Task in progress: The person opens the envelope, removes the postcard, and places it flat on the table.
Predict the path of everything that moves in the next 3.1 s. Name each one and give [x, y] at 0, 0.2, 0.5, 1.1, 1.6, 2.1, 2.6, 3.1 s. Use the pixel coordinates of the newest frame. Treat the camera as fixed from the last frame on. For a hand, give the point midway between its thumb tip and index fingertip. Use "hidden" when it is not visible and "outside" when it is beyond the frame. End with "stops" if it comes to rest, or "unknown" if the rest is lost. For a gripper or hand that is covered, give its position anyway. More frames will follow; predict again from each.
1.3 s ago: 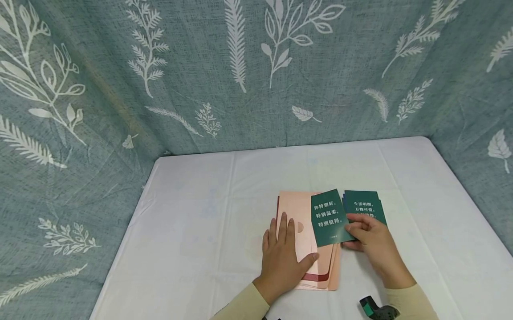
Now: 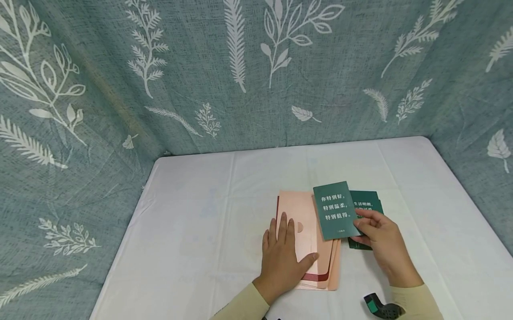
green postcard with white text: [337, 211] [339, 209] [342, 207] [352, 204] [361, 204] [364, 209] [366, 218] [366, 221]
right hand: [343, 214] [345, 213] [347, 212] [355, 211] [364, 210] [368, 211] [370, 218] unknown

